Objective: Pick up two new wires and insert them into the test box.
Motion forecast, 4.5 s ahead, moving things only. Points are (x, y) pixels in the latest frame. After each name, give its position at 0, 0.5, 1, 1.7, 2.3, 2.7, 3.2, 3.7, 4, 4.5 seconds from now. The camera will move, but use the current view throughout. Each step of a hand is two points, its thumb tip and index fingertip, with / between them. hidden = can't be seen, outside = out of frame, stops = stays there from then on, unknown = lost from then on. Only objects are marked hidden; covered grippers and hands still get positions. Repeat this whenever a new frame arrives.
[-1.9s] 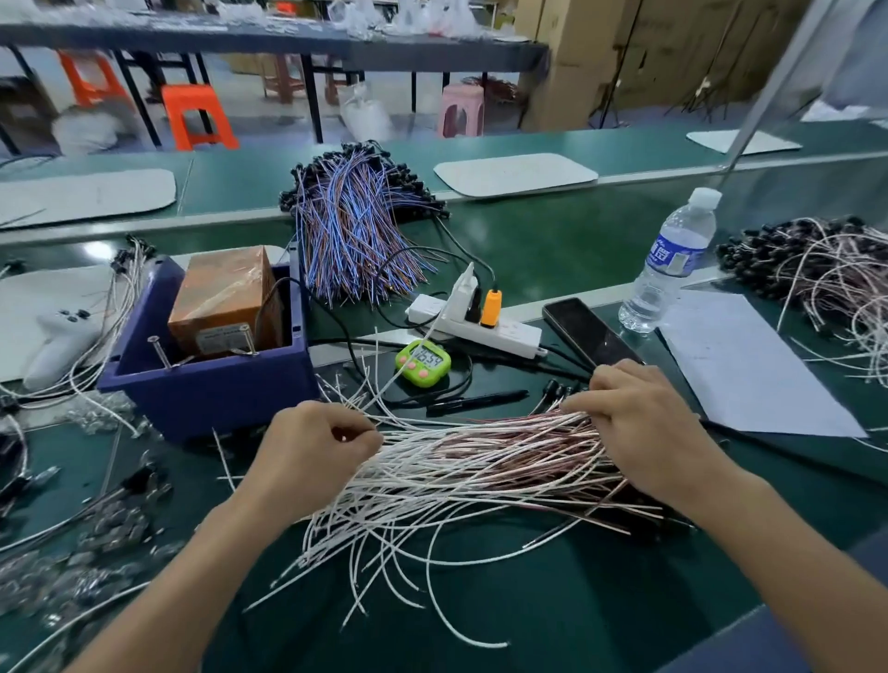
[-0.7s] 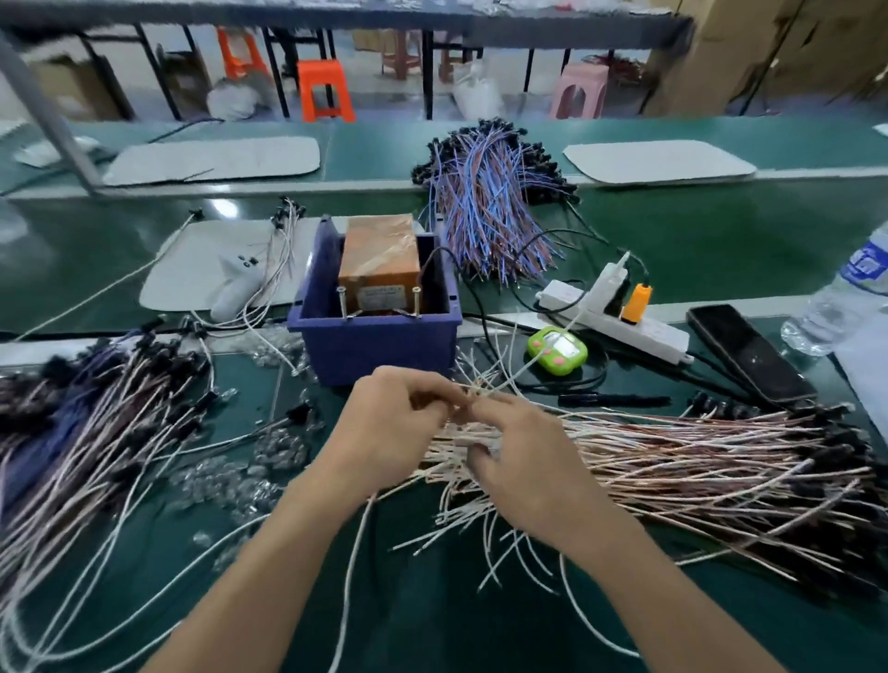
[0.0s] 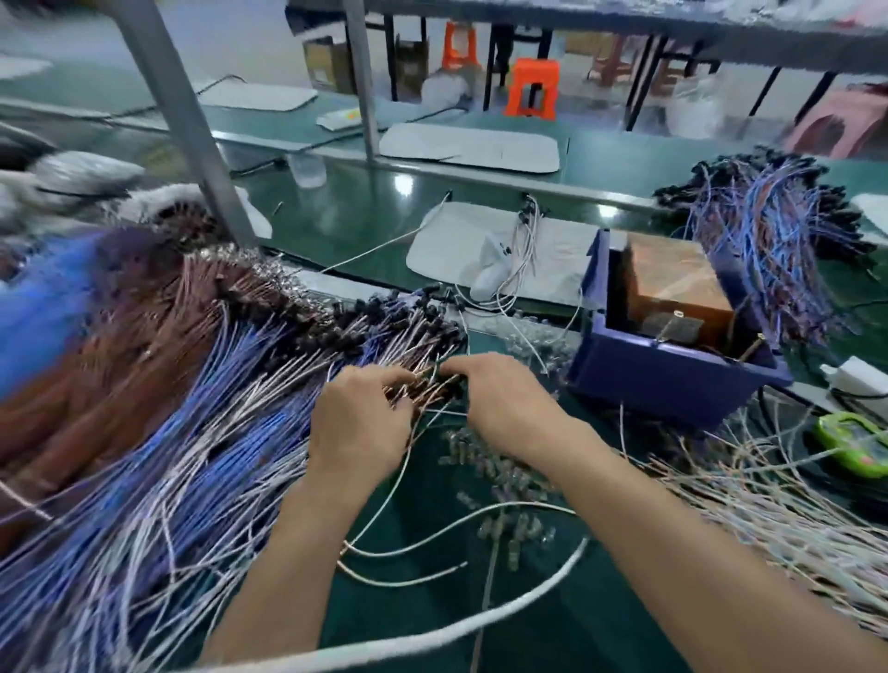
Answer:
white and brown wire pair with black socket: hidden (462, 373) (563, 328) (687, 407) (713, 408) (721, 406) (683, 450) (688, 490) (694, 509) (689, 475)
left hand: (408, 395)/(417, 372) (444, 393)/(453, 363) (507, 361)/(525, 342) (620, 385)/(644, 378) (525, 390)/(540, 384) (473, 357)/(487, 344) (586, 387)/(616, 405) (543, 387)/(568, 377) (581, 387)/(609, 390) (582, 380)/(608, 384)
right hand: (492, 397)/(438, 380) (488, 367)/(467, 356) (636, 336)/(612, 320) (759, 459)/(744, 452) (773, 415)/(757, 437) (763, 422)/(753, 452) (726, 463)/(711, 477) (853, 388)/(824, 405) (855, 381)/(852, 402) (805, 378)/(812, 397)

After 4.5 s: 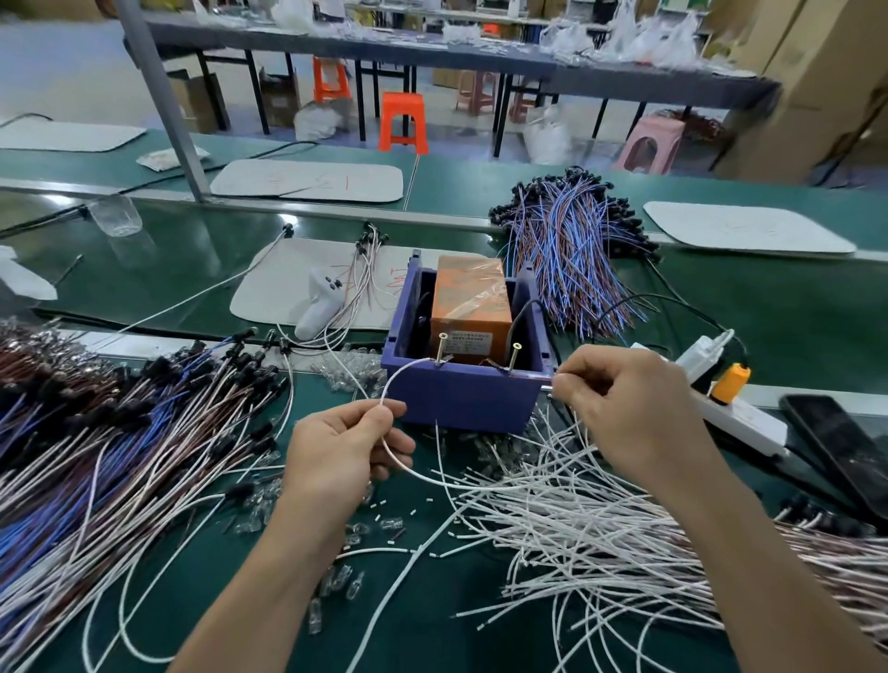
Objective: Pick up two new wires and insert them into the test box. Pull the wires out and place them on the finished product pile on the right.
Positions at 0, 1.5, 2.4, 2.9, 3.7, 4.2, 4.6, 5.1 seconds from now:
white and brown wire pair with black socket: (475, 488) (478, 493) (442, 465) (510, 468) (738, 520) (741, 523) hidden hidden
left hand: (380, 412)/(403, 412) (377, 413)/(399, 415) (450, 512)/(472, 462) (447, 466)/(479, 470) (616, 513)/(634, 511) (626, 519)/(636, 511) (507, 477)/(524, 474) (241, 462)/(253, 464)
right hand: (556, 378)/(558, 395) (538, 377)/(544, 399) (441, 460)/(444, 475) (570, 474)/(556, 478) (865, 559)/(852, 550) outside/(834, 514) (581, 466)/(542, 460) (335, 473)/(302, 476)

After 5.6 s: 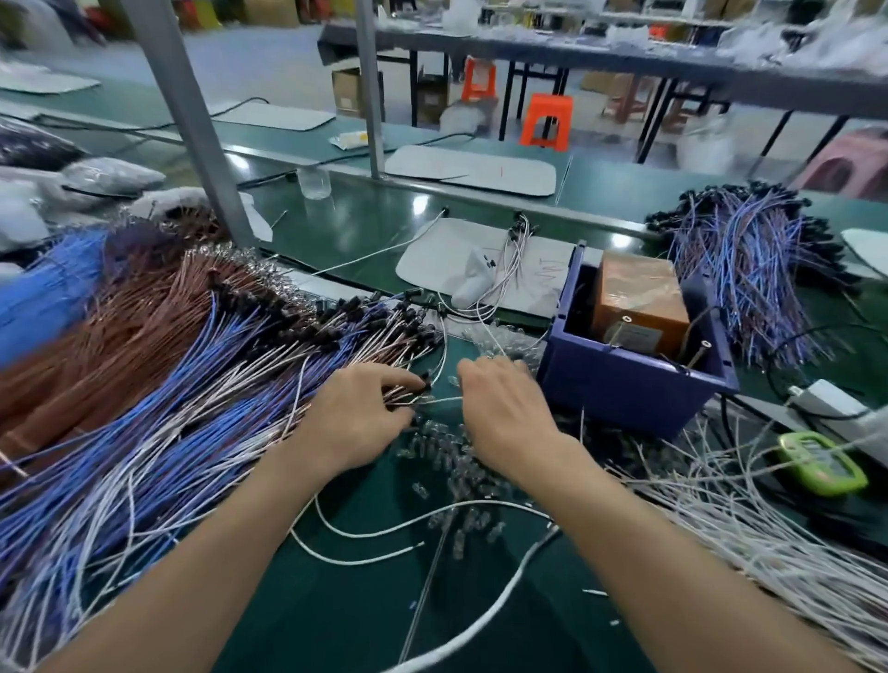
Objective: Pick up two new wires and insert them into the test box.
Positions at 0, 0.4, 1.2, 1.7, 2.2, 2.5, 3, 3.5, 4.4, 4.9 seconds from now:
white and brown wire pair with black socket: (438, 401) (476, 374) (549, 351) (612, 441) (621, 438) (635, 446) (626, 444) (620, 447) (618, 457) (617, 443)
left hand: (411, 406)/(424, 379) (466, 386)/(475, 365) (482, 335)/(475, 317) (579, 437)/(592, 428) (533, 409)/(529, 403) (501, 379)/(501, 387) (477, 351)/(501, 361) (475, 351)/(495, 364) (488, 353)/(483, 385) (501, 344)/(519, 362)
right hand: (487, 410)/(463, 392) (498, 348)/(479, 338) (639, 379)/(618, 368) (697, 493)/(649, 449) (658, 456)/(649, 464) (671, 461)/(658, 478) (669, 464)/(655, 485) (663, 465)/(654, 491) stops

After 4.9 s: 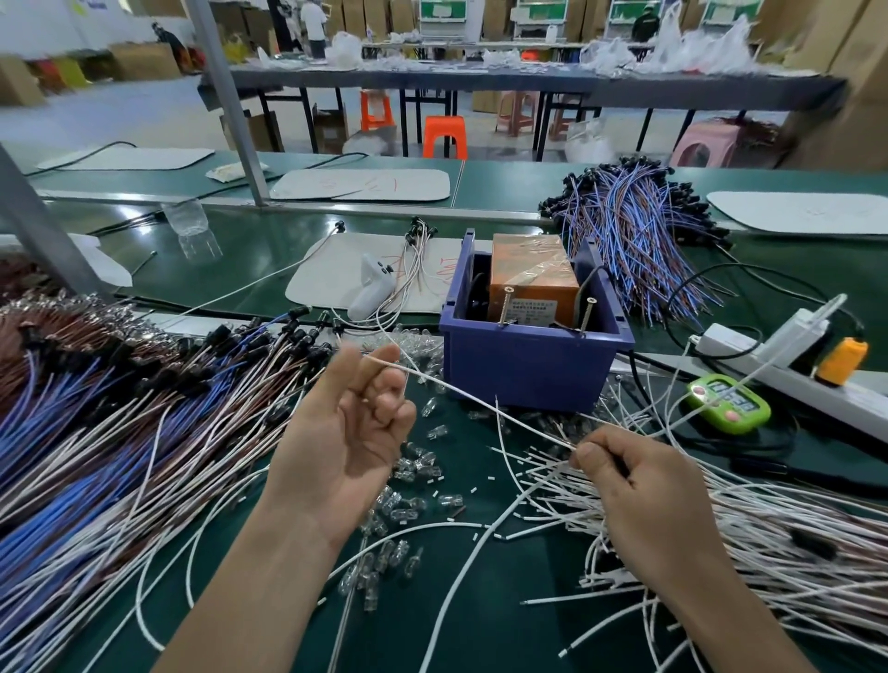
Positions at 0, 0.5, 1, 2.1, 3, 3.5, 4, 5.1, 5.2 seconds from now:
white and brown wire pair with black socket: (524, 425) (534, 440) (527, 469) (532, 485) (528, 479) (532, 490) (534, 471) (561, 480) (558, 480)
left hand: (371, 340)/(401, 357) (413, 372)/(417, 373) (474, 333)/(484, 304) (478, 324)/(478, 337) (477, 324)/(478, 337) (478, 324)/(477, 339) (477, 321)/(476, 334) (494, 321)/(491, 326) (495, 321)/(491, 324)
right hand: (578, 443)/(575, 475) (579, 439)/(566, 459) (606, 320)/(592, 331) (619, 335)/(623, 354) (594, 314)/(599, 336) (590, 315)/(604, 339) (613, 316)/(621, 334) (699, 287)/(700, 291) (671, 302)/(682, 305)

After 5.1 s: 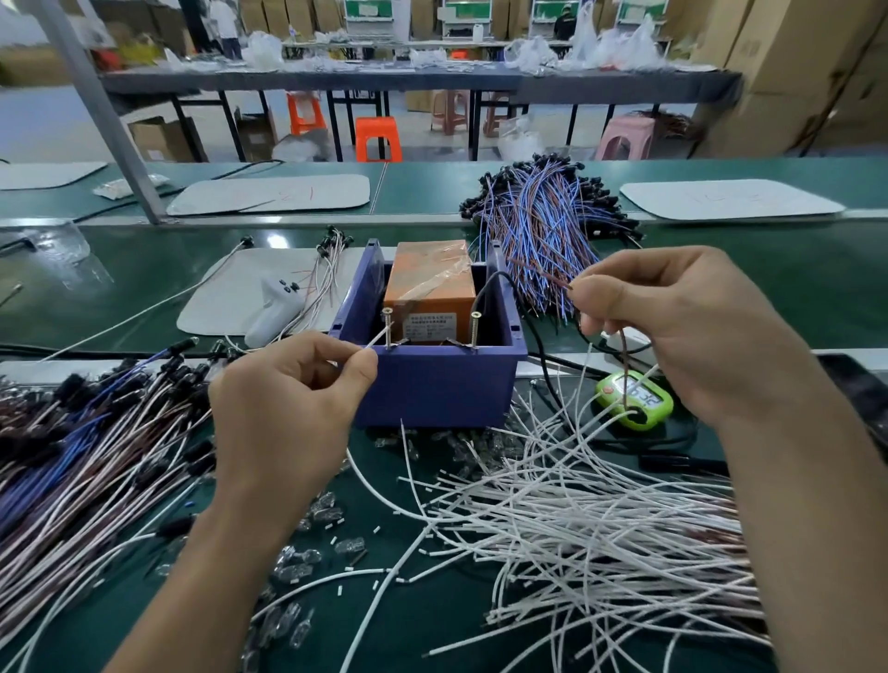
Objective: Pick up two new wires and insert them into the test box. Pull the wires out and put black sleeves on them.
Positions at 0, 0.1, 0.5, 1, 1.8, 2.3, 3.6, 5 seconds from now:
white and brown wire pair with black socket: (444, 522) (444, 520) (436, 522) (437, 528) (431, 529) (411, 563) (544, 436) (457, 468)
left hand: (370, 349)/(369, 354) (373, 348)/(369, 351) (365, 345)/(362, 364) (366, 345)/(360, 363) (367, 343)/(363, 363) (282, 325)/(328, 343) (463, 444)/(469, 428) (447, 421)/(456, 495)
right hand: (568, 298)/(571, 302) (549, 313)/(558, 316) (514, 337)/(526, 341) (507, 332)/(525, 345) (513, 326)/(541, 346) (425, 418)/(437, 445) (646, 392)/(623, 457) (464, 465)/(441, 481)

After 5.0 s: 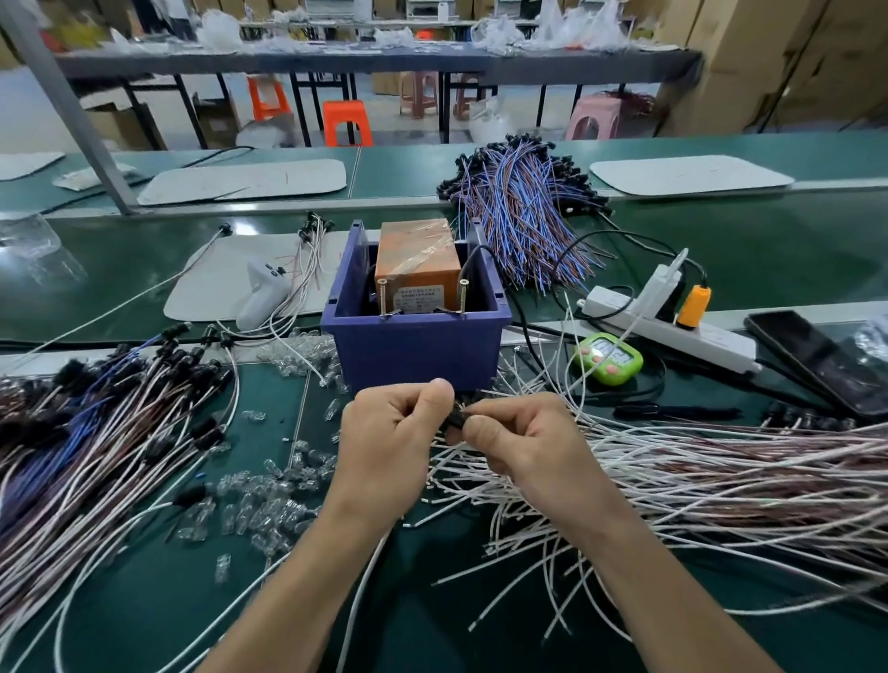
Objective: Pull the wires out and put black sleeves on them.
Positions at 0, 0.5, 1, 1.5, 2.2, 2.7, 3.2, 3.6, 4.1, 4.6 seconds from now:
white and brown wire pair with black socket: (454, 419) (456, 418) (464, 408) (461, 436) (463, 421) (467, 425) (467, 422) (467, 418) (465, 423) (468, 427)
left hand: (443, 379)/(454, 442) (448, 378)/(450, 448) (449, 376)/(445, 434) (472, 387)/(485, 449) (462, 382)/(450, 446) (465, 388)/(457, 451) (464, 383)/(437, 447) (461, 379)/(461, 445) (457, 385)/(444, 450) (468, 394)/(434, 453)
right hand: (460, 415)/(440, 432) (465, 419)/(453, 443) (474, 408)/(457, 435) (460, 434)/(443, 447) (453, 430)/(475, 467) (454, 436)/(470, 466) (456, 432)/(486, 467) (459, 427)/(485, 464) (450, 435)/(472, 466) (463, 440)/(499, 474)

